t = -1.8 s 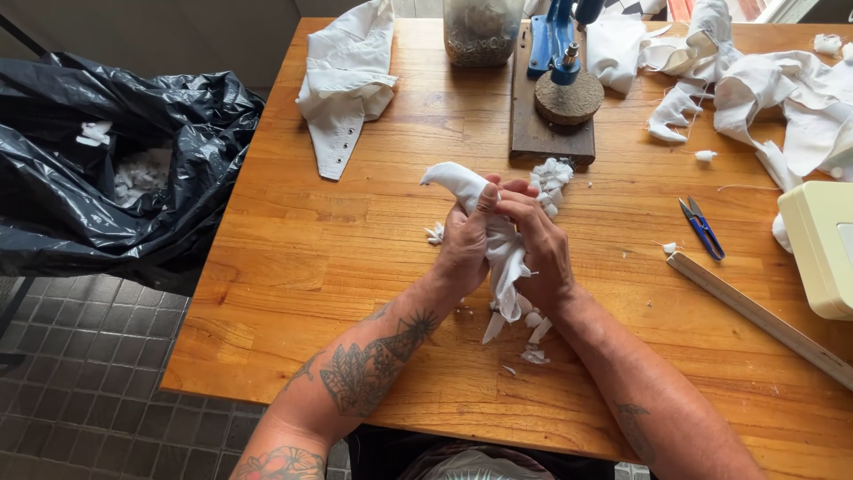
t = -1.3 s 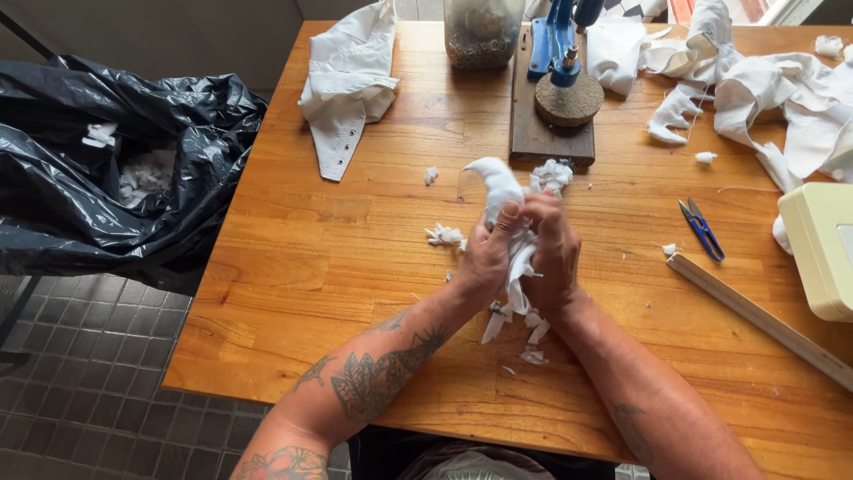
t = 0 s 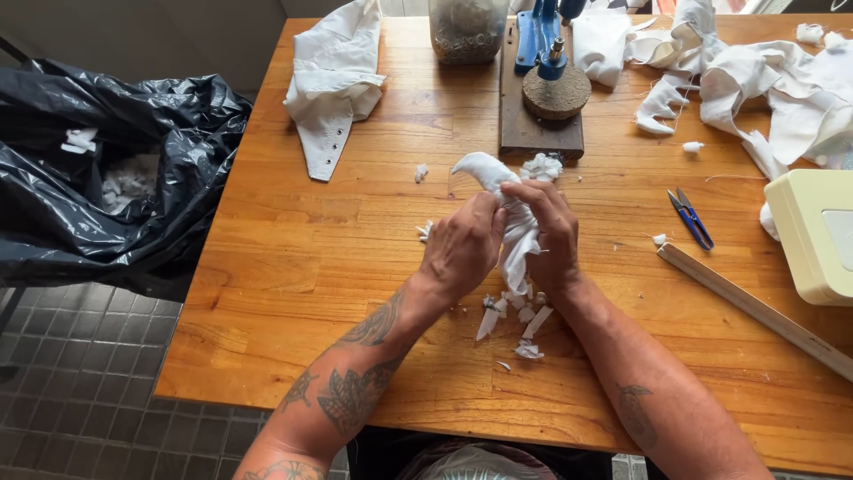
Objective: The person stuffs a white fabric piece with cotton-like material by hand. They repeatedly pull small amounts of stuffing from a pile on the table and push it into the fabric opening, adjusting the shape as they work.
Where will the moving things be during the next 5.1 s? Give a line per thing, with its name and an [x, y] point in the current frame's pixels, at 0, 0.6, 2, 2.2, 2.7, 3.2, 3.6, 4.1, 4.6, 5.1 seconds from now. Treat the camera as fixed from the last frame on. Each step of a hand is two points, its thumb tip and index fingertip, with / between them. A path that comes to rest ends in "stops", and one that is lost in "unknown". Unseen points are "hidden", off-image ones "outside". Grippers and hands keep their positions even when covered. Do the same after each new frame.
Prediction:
white horn-shaped fabric piece: [514, 217] [524, 219] [501, 224] [508, 222] [509, 225] [508, 223] [518, 219] [513, 228] [496, 238] [495, 240]
left hand: [504, 211]/[494, 217] [511, 233]/[501, 243] [492, 201]/[484, 208] [507, 210]/[492, 225] [495, 213]/[493, 206] [500, 207]/[503, 201] [512, 227]/[517, 224] [515, 233]/[515, 228] [467, 183]/[487, 203] [512, 193]/[533, 197]
right hand: [501, 207]/[501, 181] [520, 208]/[533, 193] [491, 225]/[499, 180] [498, 216]/[509, 178] [492, 217]/[500, 198] [497, 212]/[504, 174] [509, 221]/[522, 204] [496, 231]/[505, 198] [483, 240]/[498, 219] [488, 223]/[498, 223]

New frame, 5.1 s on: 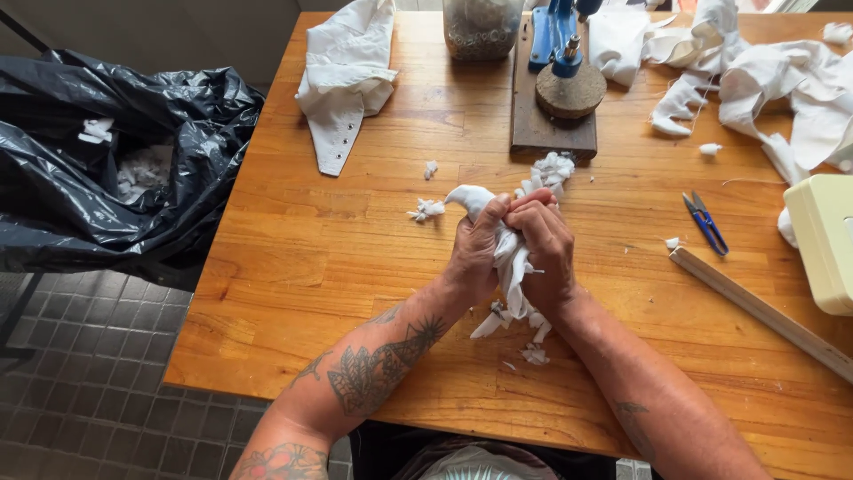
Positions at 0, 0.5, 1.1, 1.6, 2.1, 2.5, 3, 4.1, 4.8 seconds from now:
white horn-shaped fabric piece: [504, 240] [513, 237] [496, 232] [499, 232] [493, 226] [499, 233] [502, 240] [503, 213] [486, 198]
left hand: [522, 194]/[543, 198] [528, 190]/[535, 200] [501, 198]/[505, 187] [495, 195]/[512, 165] [453, 167]/[481, 161] [475, 191]/[516, 180] [492, 185]/[492, 191] [505, 259]/[511, 237] [488, 207]/[480, 203]
right hand: [497, 223]/[507, 223] [513, 207]/[523, 230] [502, 231]/[503, 215] [503, 230]/[507, 213] [489, 235]/[502, 194] [496, 228]/[500, 190] [489, 243]/[502, 188] [508, 212]/[529, 192] [498, 240]/[506, 235]

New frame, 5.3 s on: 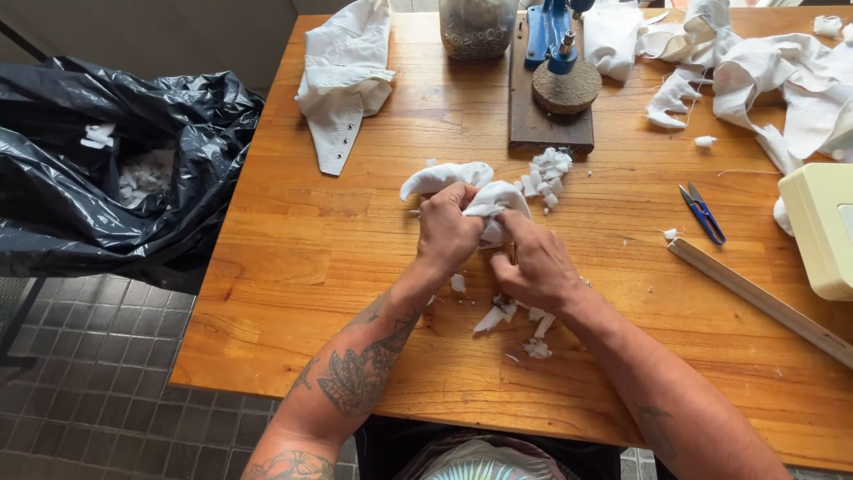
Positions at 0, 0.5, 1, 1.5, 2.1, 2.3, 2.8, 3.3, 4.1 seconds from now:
white horn-shaped fabric piece: [477, 191] [487, 190] [503, 200] [497, 218] [508, 193] [504, 191] [486, 203] [496, 206] [562, 164]
left hand: [480, 207]/[483, 199] [513, 227]/[503, 225] [502, 228]/[498, 193] [518, 234]/[530, 199] [490, 196]/[499, 187] [477, 177]/[507, 208] [479, 177]/[509, 177] [467, 169]/[498, 164] [485, 184]/[483, 181]
right hand: [505, 256]/[495, 225] [514, 235]/[518, 229] [505, 224]/[519, 233] [510, 261]/[507, 251] [513, 220]/[524, 225] [524, 210]/[531, 222] [487, 252]/[492, 242] [485, 238]/[491, 235] [580, 174]/[571, 174]

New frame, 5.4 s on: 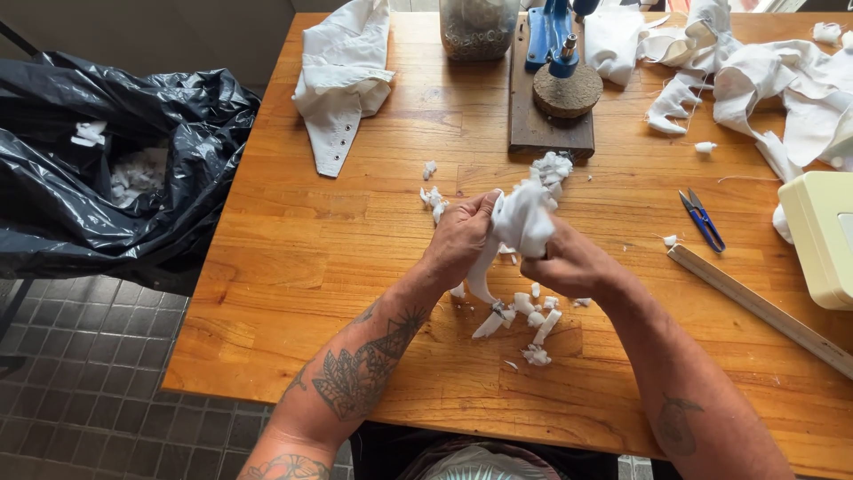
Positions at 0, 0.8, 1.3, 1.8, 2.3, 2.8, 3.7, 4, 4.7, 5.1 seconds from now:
white horn-shaped fabric piece: [509, 227] [525, 208] [514, 214] [510, 225] [524, 207] [529, 222] [547, 203] [528, 211] [508, 215] [506, 243]
left hand: [495, 191]/[514, 212] [496, 195]/[512, 220] [487, 196]/[506, 207] [503, 203]/[519, 226] [497, 195]/[508, 233] [509, 210]/[515, 233] [518, 208]/[529, 169] [507, 197]/[493, 196] [468, 183]/[494, 163] [446, 197]/[511, 208]
right hand: [530, 264]/[517, 255] [516, 216]/[528, 214] [495, 244]/[501, 225] [497, 249]/[508, 246] [507, 226]/[525, 214] [524, 242]/[532, 236] [532, 207]/[545, 216] [518, 211]/[532, 225] [499, 245]/[498, 222] [504, 291]/[495, 279]

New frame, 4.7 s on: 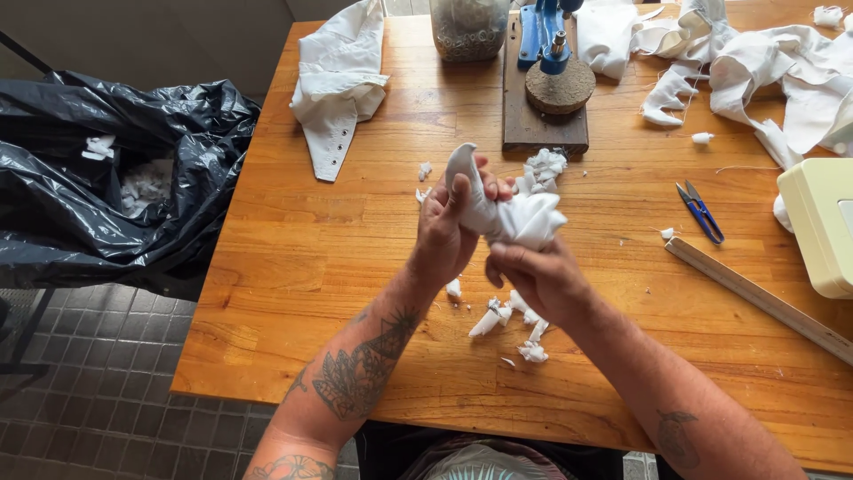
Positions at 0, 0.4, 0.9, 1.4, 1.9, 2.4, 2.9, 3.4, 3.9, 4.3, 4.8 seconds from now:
white horn-shaped fabric piece: [498, 213] [495, 240] [520, 205] [507, 206] [502, 202] [497, 206] [500, 202] [501, 209] stops
left hand: [458, 183]/[484, 162] [435, 197]/[500, 205] [472, 185]/[512, 163] [485, 194]/[476, 174] [458, 169]/[462, 138] [478, 187]/[462, 172] [464, 171]/[472, 161] [458, 172]/[469, 160] [477, 199]/[462, 185] [470, 173]/[482, 158] [457, 170]/[459, 163]
right hand: [490, 243]/[489, 220] [493, 288]/[483, 276] [523, 244]/[508, 247] [514, 229]/[508, 228] [514, 228]/[508, 227] [506, 234]/[512, 247] [507, 234]/[511, 249] [504, 229]/[512, 249] [505, 229]/[513, 251] [512, 226]/[518, 242] [513, 233]/[512, 234]

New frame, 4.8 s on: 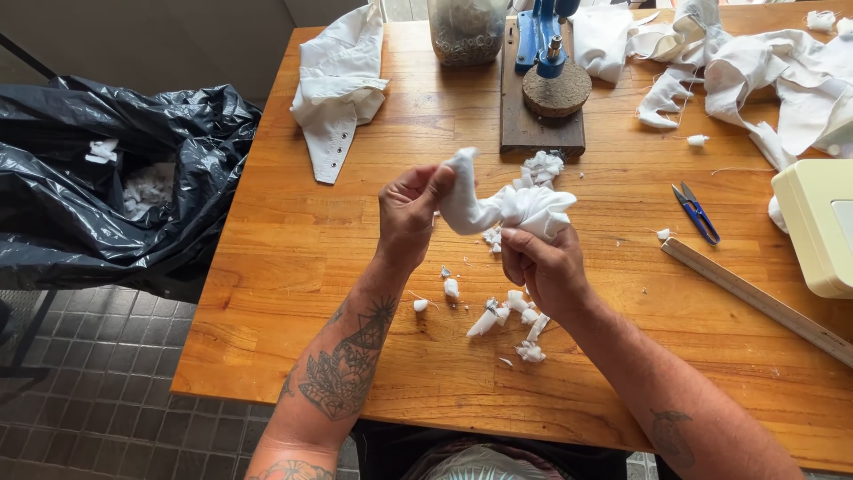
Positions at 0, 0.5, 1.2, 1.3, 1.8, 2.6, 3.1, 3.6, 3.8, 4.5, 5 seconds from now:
white horn-shaped fabric piece: [498, 209] [514, 197] [497, 204] [497, 206] [497, 206] [470, 210] [472, 210] [465, 230] [476, 227] [488, 246] [478, 277]
left hand: [451, 172]/[454, 165] [470, 193]/[460, 159] [468, 188]/[458, 168] [479, 194]/[461, 172] [461, 178]/[454, 169] [451, 177]/[470, 166] [491, 208]/[506, 224] [488, 219]/[536, 199] [485, 219]/[513, 206] [499, 282]/[498, 263] [484, 313]/[523, 205]
right hand: [508, 233]/[506, 235] [515, 228]/[516, 223] [496, 243]/[496, 225] [494, 247]/[495, 228] [499, 247]/[495, 236] [478, 272]/[468, 260] [475, 287]/[478, 286] [467, 299]/[469, 299] [478, 280]/[485, 272] [497, 275]/[517, 281] [459, 321]/[477, 307]

